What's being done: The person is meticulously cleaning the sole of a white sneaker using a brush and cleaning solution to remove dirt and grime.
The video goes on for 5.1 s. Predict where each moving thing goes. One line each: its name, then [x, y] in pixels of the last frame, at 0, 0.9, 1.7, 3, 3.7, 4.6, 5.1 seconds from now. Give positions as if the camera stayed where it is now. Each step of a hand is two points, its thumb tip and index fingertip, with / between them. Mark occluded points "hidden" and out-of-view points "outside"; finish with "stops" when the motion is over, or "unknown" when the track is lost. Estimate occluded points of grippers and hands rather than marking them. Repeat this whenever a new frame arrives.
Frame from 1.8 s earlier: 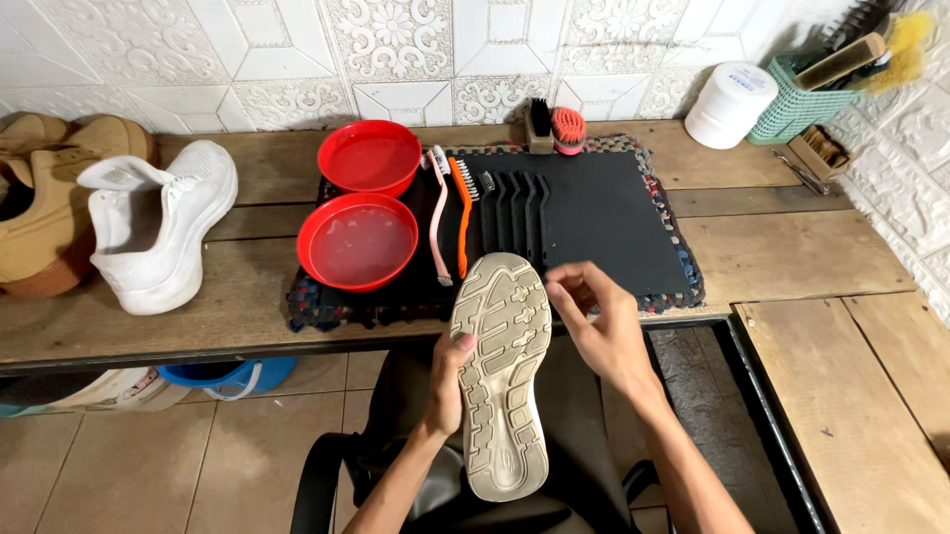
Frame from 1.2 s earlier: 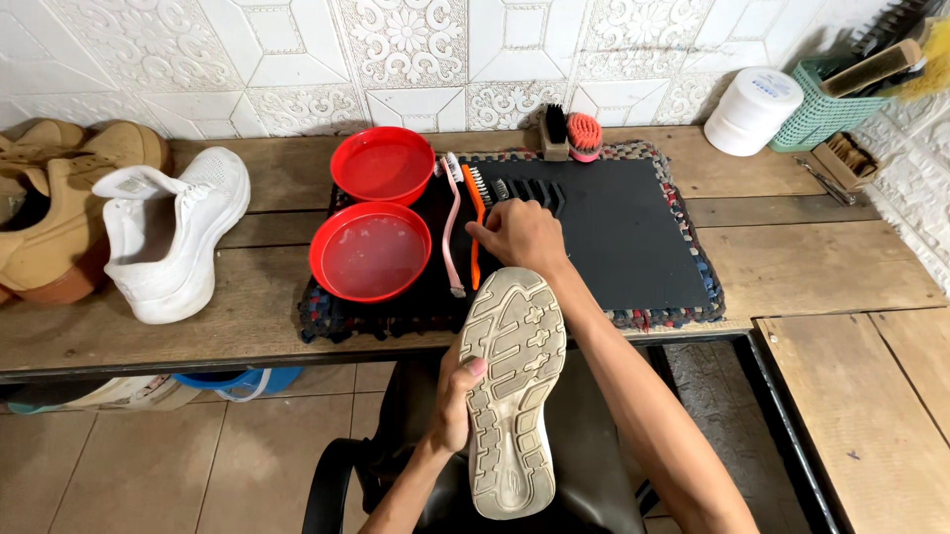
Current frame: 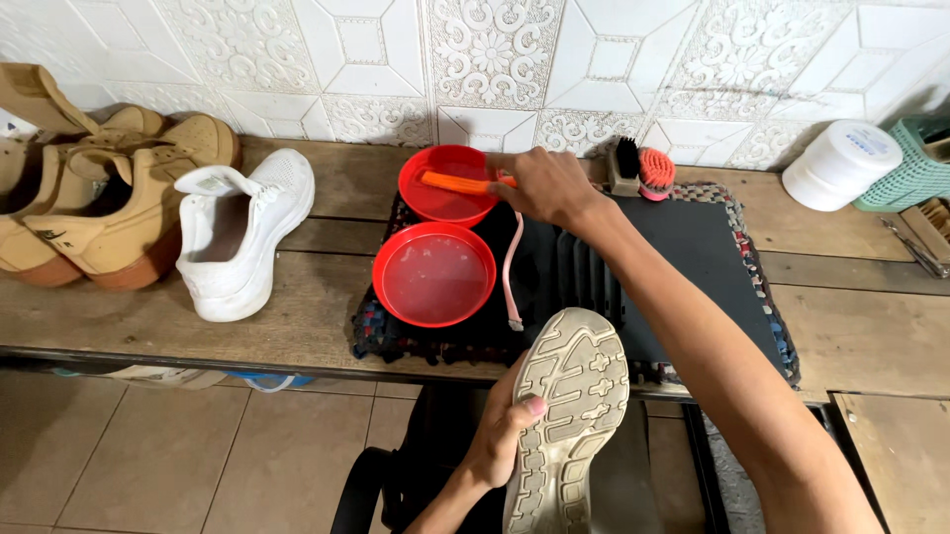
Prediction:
white sneaker with beige sole: [564, 427] [557, 432] [554, 434] [606, 510] [598, 497] [584, 475] [602, 492]
long orange brush: [505, 187] [497, 214] [498, 262] [705, 397] [718, 357] [762, 345] [745, 359]
left hand: [542, 400]/[568, 348] [537, 405]/[563, 351] [531, 407]/[552, 349] [614, 518]/[621, 415] [597, 502]/[618, 422] [587, 471]/[595, 402] [615, 478]/[630, 403]
right hand: [489, 187]/[498, 182] [503, 223]/[503, 221] [505, 271]/[503, 253] [680, 340]/[720, 386] [695, 315]/[712, 347] [748, 284]/[779, 342] [712, 303]/[722, 345]

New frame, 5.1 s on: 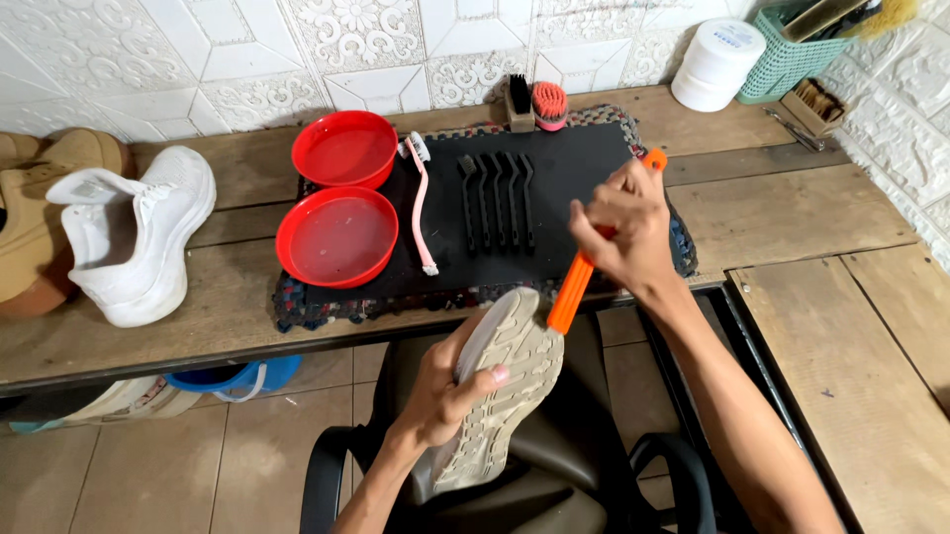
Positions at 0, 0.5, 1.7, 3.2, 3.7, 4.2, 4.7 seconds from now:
white sneaker with beige sole: [497, 390] [491, 352] [494, 343] [494, 353] stops
long orange brush: [598, 242] [583, 203] [580, 200] [577, 189] [551, 230] [562, 222] [576, 193]
left hand: [500, 373]/[519, 310] [489, 319]/[500, 263] [487, 310]/[507, 276] [488, 316]/[509, 274] [486, 318]/[500, 272] [485, 322]/[500, 270] [489, 328]/[506, 278]
right hand: [577, 203]/[596, 241] [563, 168]/[587, 211] [567, 167]/[588, 204] [563, 159]/[594, 194] [529, 201]/[558, 236] [544, 189]/[567, 228] [560, 169]/[584, 202]

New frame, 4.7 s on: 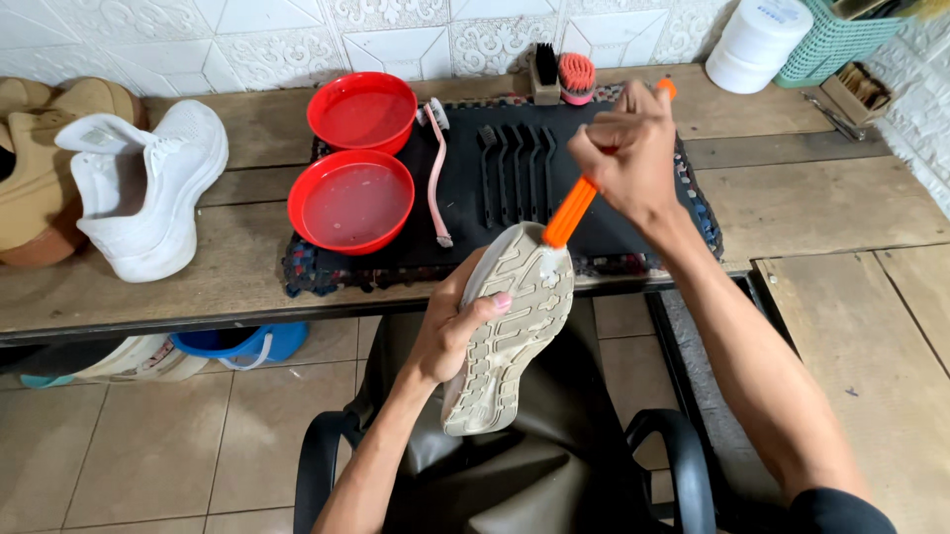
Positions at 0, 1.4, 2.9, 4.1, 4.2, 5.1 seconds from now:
long orange brush: [603, 163] [597, 167] [563, 216] [593, 211] [615, 187] [621, 191]
right hand: [588, 136]/[611, 173] [585, 137]/[605, 172] [543, 171]/[576, 219] [577, 171]/[600, 211] [605, 151]/[625, 190] [605, 149]/[627, 198]

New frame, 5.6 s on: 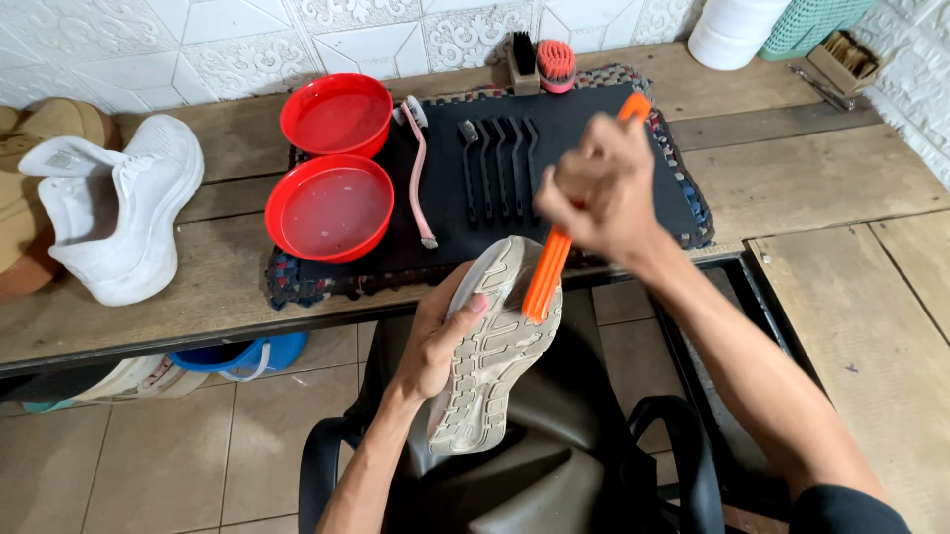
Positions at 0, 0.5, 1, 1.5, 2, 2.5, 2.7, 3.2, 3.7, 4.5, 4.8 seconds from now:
long orange brush: [577, 209] [564, 249] [579, 217] [597, 182] [577, 214] [566, 244] [588, 196] [598, 205] [575, 241] [605, 200] [660, 142]
left hand: [486, 298]/[507, 255] [488, 300]/[511, 258] [475, 290]/[498, 243] [480, 298]/[494, 249] [484, 305]/[499, 258] [483, 300]/[500, 253] [480, 303]/[494, 251] [488, 314]/[494, 257] [488, 304]/[499, 257] [477, 298]/[490, 253] [464, 292]/[487, 248]
right hand: [554, 167]/[585, 203] [529, 208]/[566, 255] [556, 170]/[588, 212] [579, 141]/[606, 187] [555, 171]/[590, 208] [539, 198]/[576, 246] [576, 155]/[605, 194] [590, 160]/[615, 203] [554, 196]/[586, 238] [597, 155]/[613, 206] [651, 141]/[669, 156]

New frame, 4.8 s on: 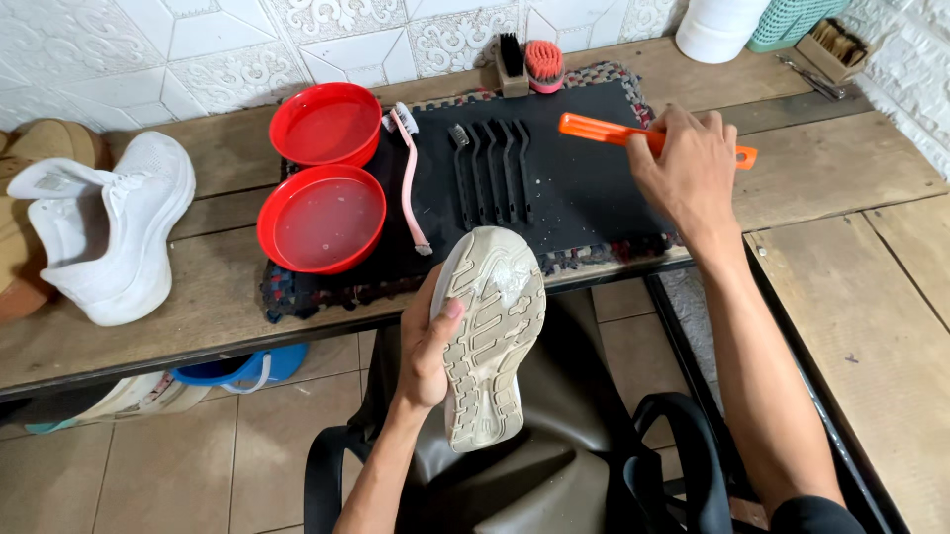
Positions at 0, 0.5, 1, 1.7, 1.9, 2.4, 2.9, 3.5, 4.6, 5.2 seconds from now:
white sneaker with beige sole: [487, 337] [540, 329] [633, 351] [650, 350] [632, 352] [538, 348] [482, 344] [488, 354] [494, 394] [507, 385]
long orange brush: [650, 139] [638, 166] stops
pink cloth: hidden outside outside outside [817, 349] [588, 243] [576, 327] [515, 298] [541, 359] [574, 252]
left hand: [457, 302]/[479, 256] [522, 299]/[538, 255] [623, 319]/[652, 273] [640, 319]/[668, 264] [627, 325]/[649, 272] [536, 311]/[543, 257] [464, 320]/[458, 270] [467, 330]/[457, 277] [545, 465]/[506, 406] [473, 376]/[489, 323]
right hand: [641, 139]/[659, 153] [732, 188]/[753, 174] outside outside [823, 315]/[831, 314] [594, 271]/[577, 222] [612, 308]/[569, 322] [525, 367]/[500, 309] [586, 417]/[553, 363] [618, 293]/[590, 343]

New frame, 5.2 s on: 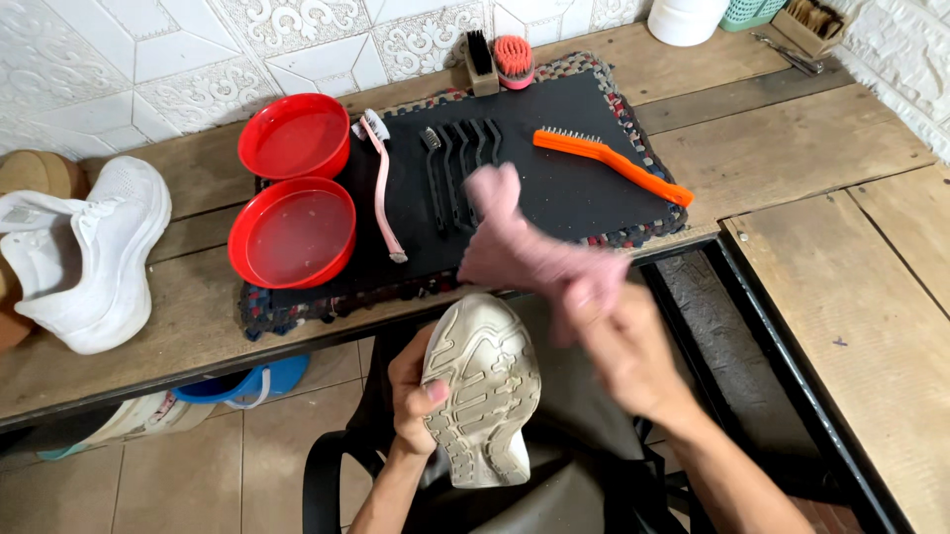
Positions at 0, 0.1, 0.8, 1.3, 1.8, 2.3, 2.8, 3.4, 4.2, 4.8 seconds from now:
white sneaker with beige sole: [481, 392] [473, 391] [446, 395] [463, 370] [465, 363] [453, 356] [435, 344] [426, 341] [442, 343] [444, 342]
long orange brush: [615, 160] [615, 160] [615, 160] [615, 160] [615, 160] [572, 83] [336, 100] [322, 122] [314, 207] [298, 199]
pink cloth: [534, 255] [477, 303] [763, 187] [750, 157] [730, 182] stops
left hand: [445, 385]/[463, 329] [435, 376]/[455, 333] [381, 340]/[413, 312] [417, 329]/[446, 299] [427, 316]/[456, 294] [417, 318]/[442, 276] [405, 292]/[428, 283] [397, 290]/[422, 269] [417, 296]/[437, 267] [416, 295]/[431, 257]
right hand: [577, 295]/[557, 346] [513, 352]/[471, 305] [858, 133]/[836, 183] [807, 98]/[780, 126] [683, 131]/[696, 113] [581, 95]/[588, 81] [325, 106]/[329, 92] [318, 134]/[309, 117] [321, 221]/[315, 207] [313, 207]/[306, 195]

